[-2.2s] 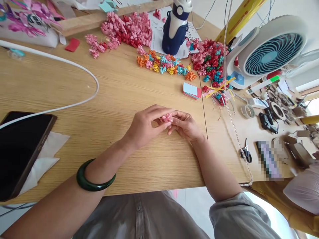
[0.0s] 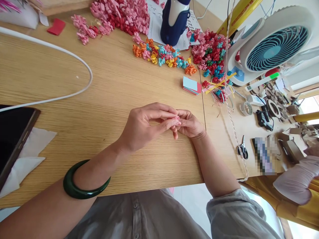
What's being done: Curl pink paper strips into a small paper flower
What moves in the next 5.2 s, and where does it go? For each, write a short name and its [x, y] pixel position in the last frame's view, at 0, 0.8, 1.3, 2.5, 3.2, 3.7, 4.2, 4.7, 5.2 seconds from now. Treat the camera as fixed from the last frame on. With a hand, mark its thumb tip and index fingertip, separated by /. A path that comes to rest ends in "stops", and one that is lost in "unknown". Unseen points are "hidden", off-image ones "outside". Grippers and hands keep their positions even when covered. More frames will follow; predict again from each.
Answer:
pink paper flower: [177, 121] [176, 122] [174, 119] [177, 111] [162, 112] [168, 107] [171, 105] [176, 94] [186, 63]
left hand: [177, 121]/[180, 119] [178, 122]/[176, 120] [155, 94]/[161, 102] [166, 108]/[170, 98] [168, 112]/[171, 111] [162, 104]/[163, 95] [163, 106]/[166, 101] [162, 107]/[157, 119] [165, 114]/[157, 125]
right hand: [176, 121]/[170, 120] [175, 121]/[169, 120] [177, 120]/[172, 118] [180, 113]/[175, 112] [165, 115]/[164, 114] [170, 108]/[171, 109] [172, 105]/[171, 107] [176, 96]/[177, 100] [191, 65]/[188, 65]

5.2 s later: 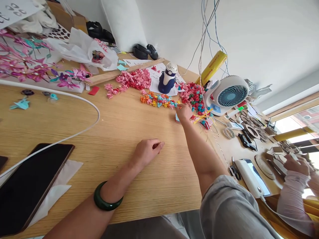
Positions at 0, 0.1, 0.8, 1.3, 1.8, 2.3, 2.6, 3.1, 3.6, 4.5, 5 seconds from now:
left hand: [164, 143]/[158, 152] [164, 143]/[158, 152] [164, 144]/[157, 153] [162, 143]/[163, 145] unknown
right hand: [180, 107]/[177, 106] [180, 109]/[177, 107] [175, 106]/[177, 106] [186, 113]/[183, 111] unknown

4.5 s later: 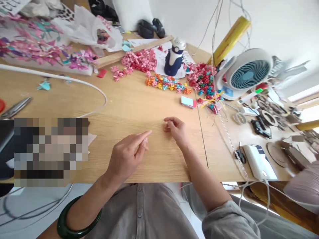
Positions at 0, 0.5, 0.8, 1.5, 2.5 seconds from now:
stack of blue and red paper slips: [188, 102] [188, 102] [188, 102] [189, 104] [167, 111]
left hand: [146, 140]/[152, 131] [168, 129]/[172, 125] [166, 123]/[170, 124] [166, 123]/[168, 125] [165, 122]/[160, 103]
right hand: [169, 121]/[164, 120] [190, 100]/[191, 96] [185, 104]/[187, 100] [189, 108]/[190, 103] [170, 118]/[168, 103]

